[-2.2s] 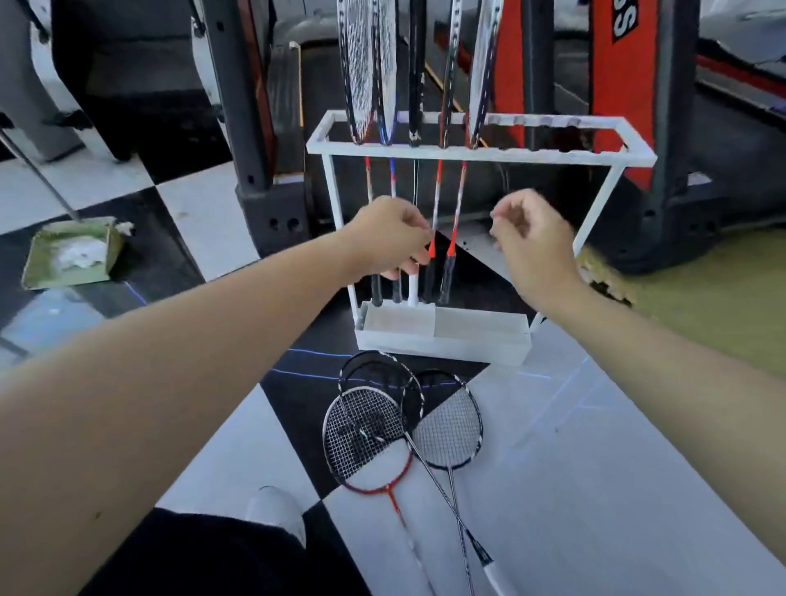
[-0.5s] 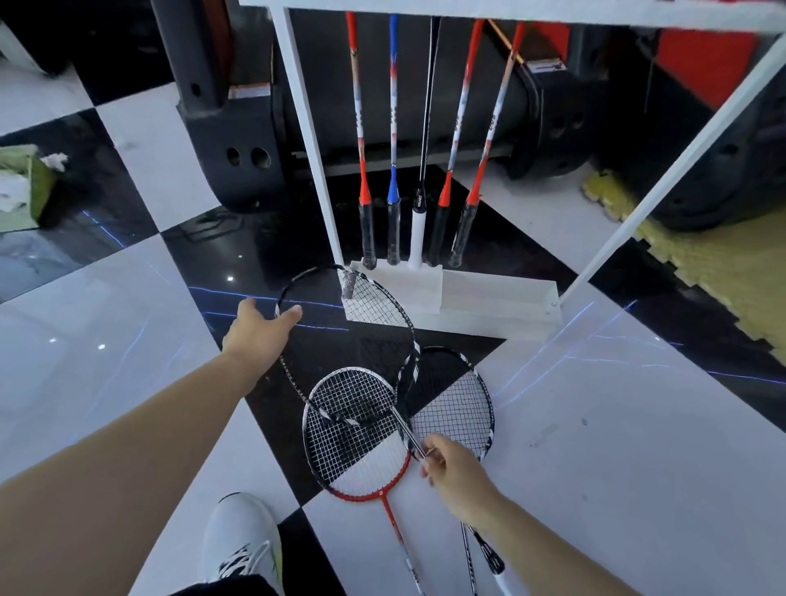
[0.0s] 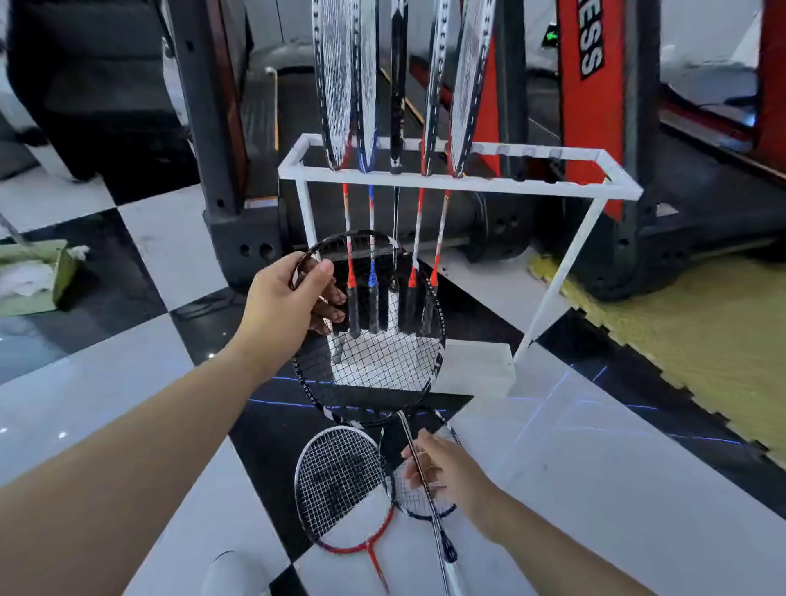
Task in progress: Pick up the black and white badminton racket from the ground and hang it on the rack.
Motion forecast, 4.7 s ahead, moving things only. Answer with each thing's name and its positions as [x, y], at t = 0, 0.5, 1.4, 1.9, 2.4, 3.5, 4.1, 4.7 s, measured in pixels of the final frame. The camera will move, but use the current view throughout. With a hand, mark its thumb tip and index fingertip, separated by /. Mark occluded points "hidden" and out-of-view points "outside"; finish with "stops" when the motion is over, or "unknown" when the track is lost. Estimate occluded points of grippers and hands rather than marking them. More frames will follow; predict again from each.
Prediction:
black and white badminton racket: [372, 334] [479, 109] hidden outside outside [509, 92] [499, 92] [513, 70]
left hand: [327, 262]/[327, 285] outside unknown
right hand: [417, 433]/[404, 462] [499, 302]/[480, 329] unknown

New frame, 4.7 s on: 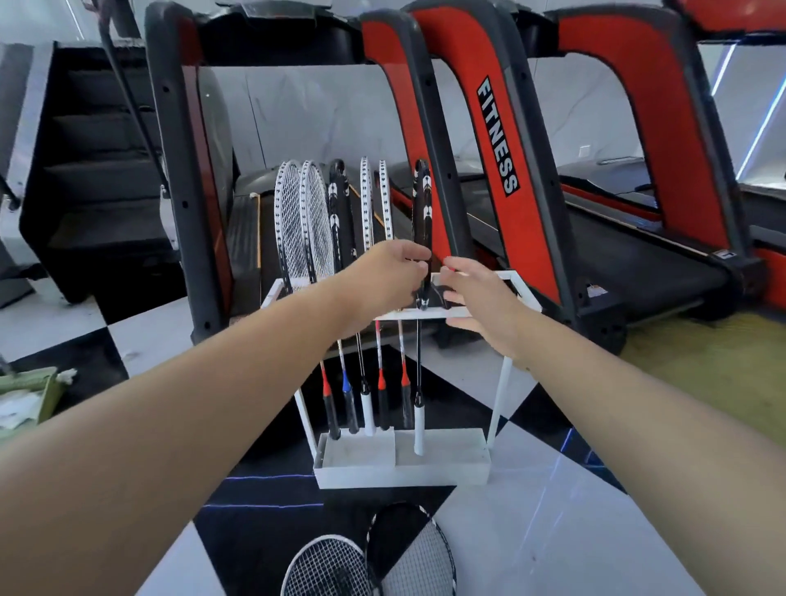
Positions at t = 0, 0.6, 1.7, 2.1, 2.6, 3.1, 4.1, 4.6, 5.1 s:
black and white badminton racket: [411, 562] [411, 562] [407, 556] [370, 523] [350, 469] [368, 361] outside outside outside
left hand: [420, 271]/[428, 258] [342, 474]/[349, 476] [338, 504]/[346, 507] [338, 464]/[314, 440] [323, 405]/[320, 419] [292, 296]/[314, 316] unknown
right hand: [443, 269]/[440, 260] [451, 507]/[450, 512] outside [395, 586]/outside [386, 530]/[384, 559] [444, 410]/[450, 445] outside/[514, 17] outside/[478, 41] [482, 35]/[459, 101]

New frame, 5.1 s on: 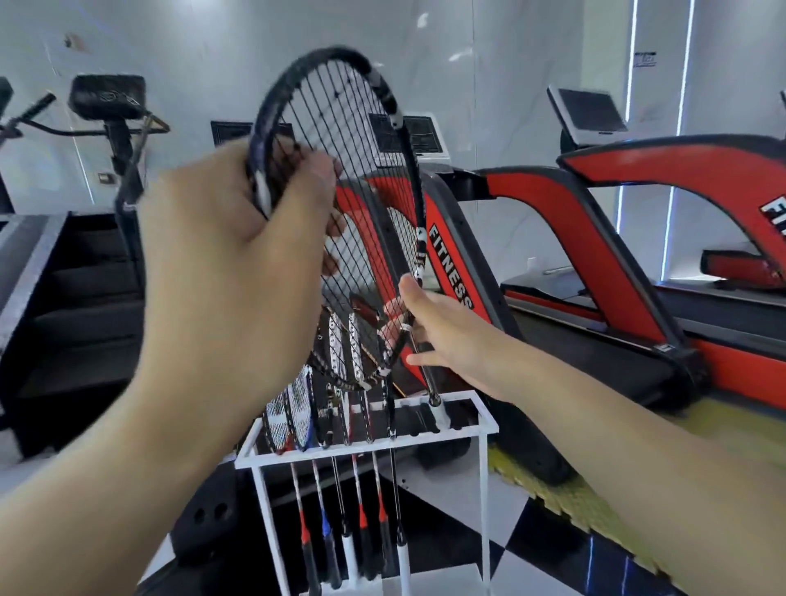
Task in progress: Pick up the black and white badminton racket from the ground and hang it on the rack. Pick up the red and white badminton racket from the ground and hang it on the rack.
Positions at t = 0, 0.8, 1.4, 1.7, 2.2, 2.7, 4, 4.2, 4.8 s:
black and white badminton racket: [359, 234] [409, 336] [415, 373] [411, 374] [411, 375] [406, 385] stops
left hand: [319, 152]/[334, 196] [406, 276]/[403, 309] [422, 344]/[414, 356] [412, 347]/[409, 356] [407, 359]/[406, 344] [345, 491]/[353, 493] outside outside outside
right hand: [394, 278]/[394, 293] [401, 313]/[410, 322] [409, 345]/[405, 359] [408, 344]/[406, 361] [414, 354]/[404, 369] [411, 513]/[404, 508] outside outside outside

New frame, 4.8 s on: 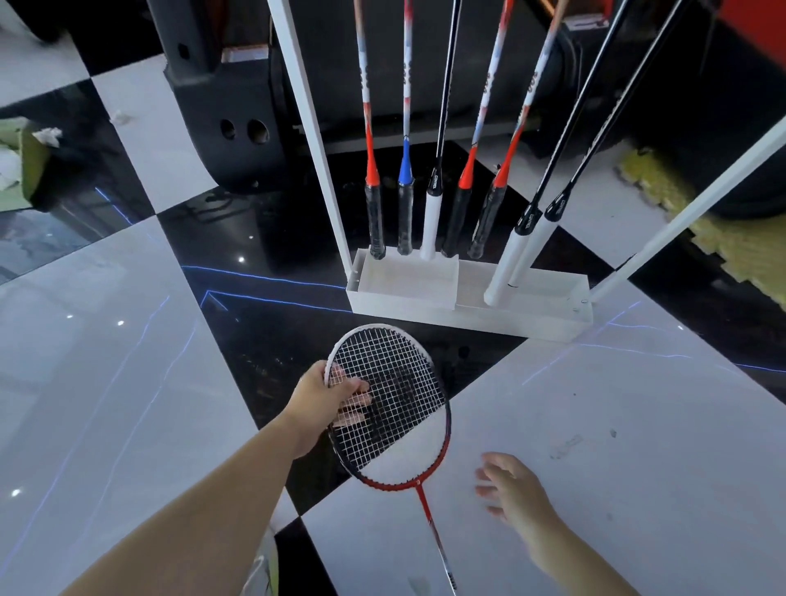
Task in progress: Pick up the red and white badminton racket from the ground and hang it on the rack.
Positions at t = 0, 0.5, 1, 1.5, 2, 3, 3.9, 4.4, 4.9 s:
red and white badminton racket: [388, 408] [457, 299] hidden hidden hidden hidden hidden hidden hidden
left hand: [356, 381]/[352, 372] [390, 197]/[408, 217] unknown
right hand: [487, 470]/[480, 465] [500, 413]/[452, 437] unknown

